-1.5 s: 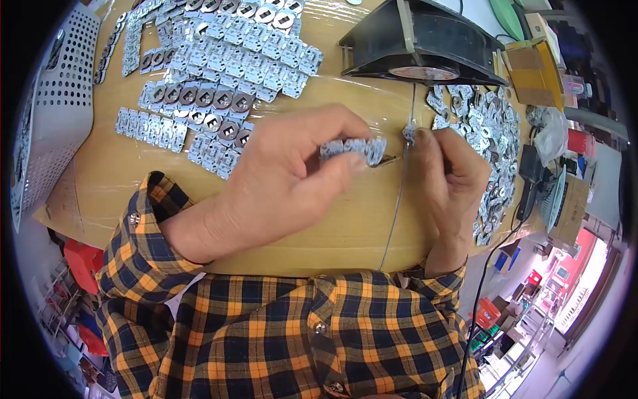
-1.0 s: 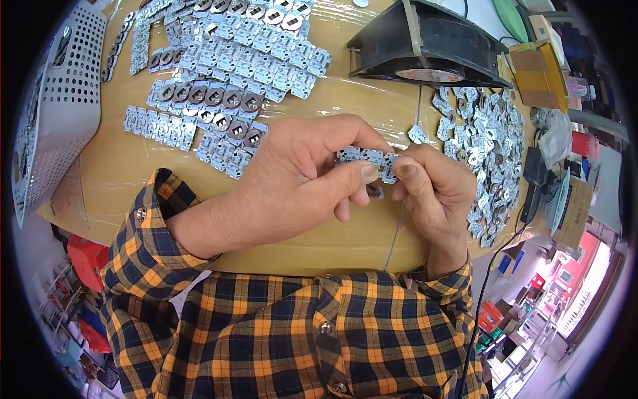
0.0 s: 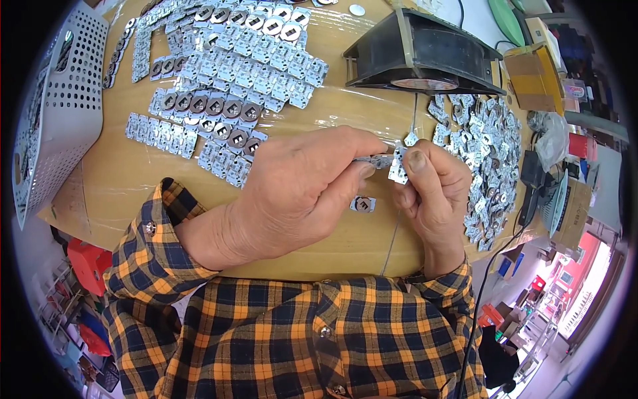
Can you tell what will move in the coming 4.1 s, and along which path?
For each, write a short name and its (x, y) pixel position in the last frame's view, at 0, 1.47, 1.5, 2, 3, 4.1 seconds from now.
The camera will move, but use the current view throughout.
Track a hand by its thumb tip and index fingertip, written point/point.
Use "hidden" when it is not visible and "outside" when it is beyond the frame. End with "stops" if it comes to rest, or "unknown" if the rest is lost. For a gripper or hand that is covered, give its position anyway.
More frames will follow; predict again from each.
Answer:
short blue circuit board strip: (373, 161) (376, 171) (376, 171) (381, 173) (371, 164) (376, 155)
left hand: (359, 166)/(379, 145) (371, 172)/(377, 158) (373, 174)/(378, 160) (371, 165)/(381, 161) (358, 172)/(371, 155) (363, 164)/(372, 146)
right hand: (412, 151)/(405, 182) (409, 166)/(395, 185) (407, 166)/(394, 186) (417, 154)/(404, 193) (402, 162)/(391, 186) (426, 146)/(421, 177)

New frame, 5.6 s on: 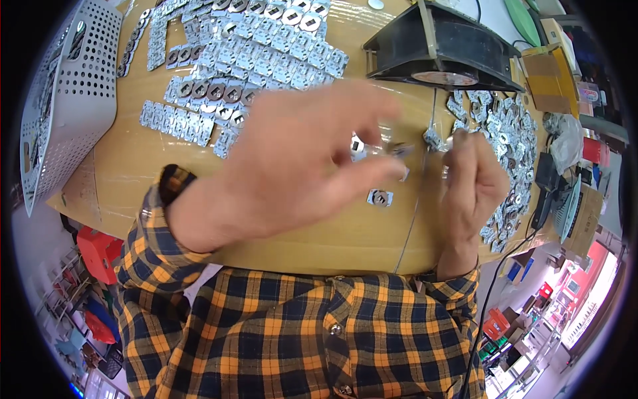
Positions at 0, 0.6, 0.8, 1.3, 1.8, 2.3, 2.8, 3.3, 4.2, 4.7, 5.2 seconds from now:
blue circuit board strip: (225, 144) (225, 144) (284, 188) (307, 162) (332, 145) (337, 149) (340, 160) (369, 177) (387, 143) (380, 142) (368, 149)
silver coin cell battery: hidden hidden hidden (398, 168) (401, 177) (409, 178) (410, 176) (421, 176) hidden hidden hidden
left hand: (377, 154)/(389, 119) (261, 182)/(284, 157) (265, 185)/(291, 167) (306, 110)/(306, 56) (286, 124)/(286, 96) (286, 133)/(288, 105) (299, 147)/(300, 116) (363, 185)/(362, 171) (355, 149)/(380, 131) (353, 143)/(377, 130) (353, 151)/(377, 139)
right hand: (466, 135)/(452, 170) (441, 131)/(444, 134) (453, 124)/(452, 128) (402, 169)/(391, 190) (400, 187)/(392, 200) (409, 179)/(398, 191) (402, 176)/(399, 186) (417, 175)/(415, 182) (424, 138)/(410, 159) (409, 140)/(398, 162) (413, 131)/(404, 163)

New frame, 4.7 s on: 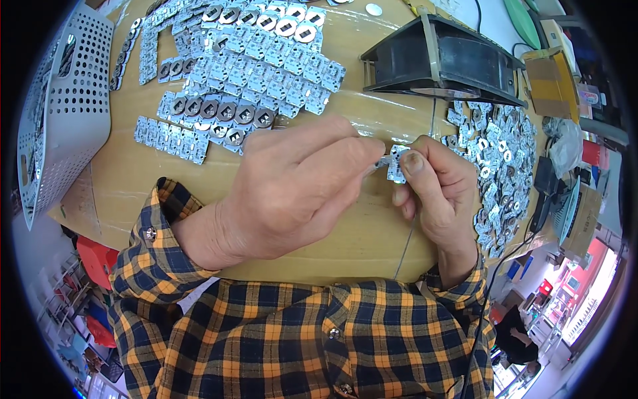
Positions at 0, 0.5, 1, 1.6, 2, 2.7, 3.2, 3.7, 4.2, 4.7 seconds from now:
blue circuit board strip: (379, 164) (367, 169) (356, 174) (357, 176) (349, 166) (358, 158) (366, 171) (363, 173) (366, 172) (377, 167)
small blue circuit board: (398, 165) (399, 164) (350, 241) stops
small blue circuit board: hidden hidden hidden hidden (412, 163) (411, 165) (392, 200) (372, 235) stops
left hand: (351, 159)/(375, 147) (351, 168)/(375, 157) (366, 181)/(379, 165) (369, 179)/(379, 159) (377, 178)/(386, 142) (360, 167)/(368, 147) (362, 178)/(374, 166) (371, 182)/(383, 174) (386, 185)/(384, 162) (367, 175)/(389, 157)
right hand: (408, 154)/(397, 176) (413, 145)/(403, 176) (408, 174)/(404, 183) (408, 172)/(397, 189) (430, 140)/(412, 183) (423, 149)/(410, 181) (421, 156)/(420, 175) (414, 175)/(410, 185) (424, 145)/(410, 189) (421, 150)/(414, 185)

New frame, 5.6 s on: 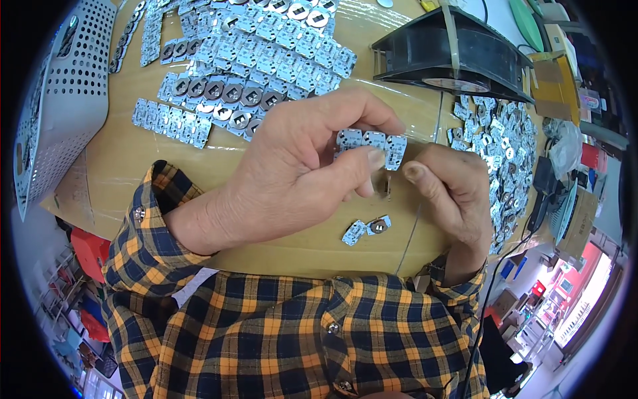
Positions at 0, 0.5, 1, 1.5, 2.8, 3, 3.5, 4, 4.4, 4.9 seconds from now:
blue circuit board strip: (371, 146) (381, 157) (388, 172) (386, 153) (389, 152) (395, 171) (390, 160) stops
left hand: (380, 158)/(396, 133) (384, 168)/(393, 146) (396, 171)/(396, 161) (385, 162)/(397, 142) (377, 154)/(385, 135) (386, 175)/(397, 156) (388, 153)/(401, 146) (371, 160)/(391, 142) (373, 164)/(394, 155) (379, 161)/(391, 140)
right hand: (408, 171)/(411, 180) (423, 162)/(417, 177) (421, 169)/(410, 193) (433, 141)/(423, 175) (416, 176)/(417, 182) (417, 174)/(415, 179) (435, 145)/(424, 188) (423, 148)/(418, 181) (425, 148)/(417, 180) (415, 166)/(416, 178)

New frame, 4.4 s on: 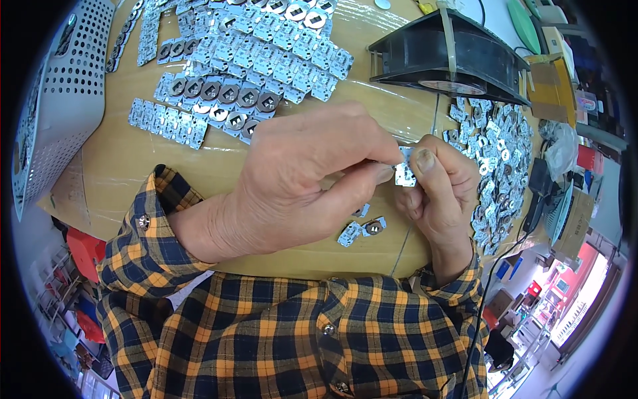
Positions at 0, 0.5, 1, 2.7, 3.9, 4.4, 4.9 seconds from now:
blue circuit board strip: (387, 156) (389, 158) (396, 171) hidden hidden hidden hidden
blue circuit board strip: (295, 44) (295, 44) (295, 44) (295, 44) (375, 225) (384, 193) (381, 193)
silver coin cell battery: hidden (416, 164) (410, 168) hidden (422, 144) (425, 157) (428, 170)
left hand: (368, 164)/(390, 155) (375, 161)/(387, 141) (385, 173)/(395, 150) (407, 227)/(434, 166) (322, 244)/(362, 248) (360, 263)/(377, 214) (384, 205)/(385, 203)
right hand: (421, 148)/(413, 181) (411, 167)/(411, 179) (416, 167)/(405, 189) (528, 146)/(503, 169) (435, 137)/(409, 165) (419, 142)/(402, 168) (442, 162)/(425, 193)

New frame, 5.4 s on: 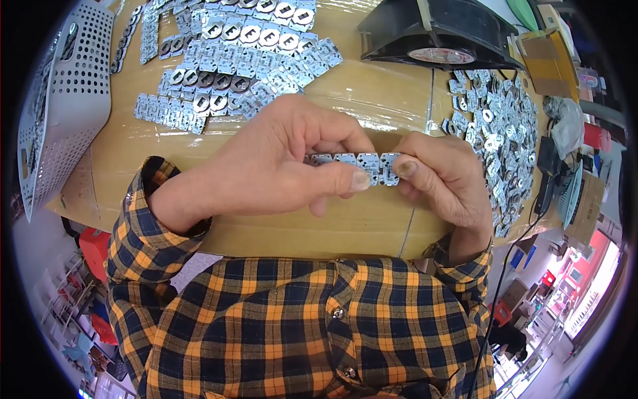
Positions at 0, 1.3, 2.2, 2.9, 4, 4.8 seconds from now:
blue circuit board strip: (357, 168) (387, 133) (359, 156) (355, 145) (379, 141) (375, 142)
left hand: (360, 179)/(362, 177) (353, 137)/(370, 114) (360, 155)/(369, 150) (367, 153)/(378, 131) (356, 142)/(377, 125) (354, 147)/(384, 133)
right hand: (400, 159)/(404, 174) (411, 132)/(402, 154) (402, 162)/(402, 162) (417, 129)/(407, 159) stops

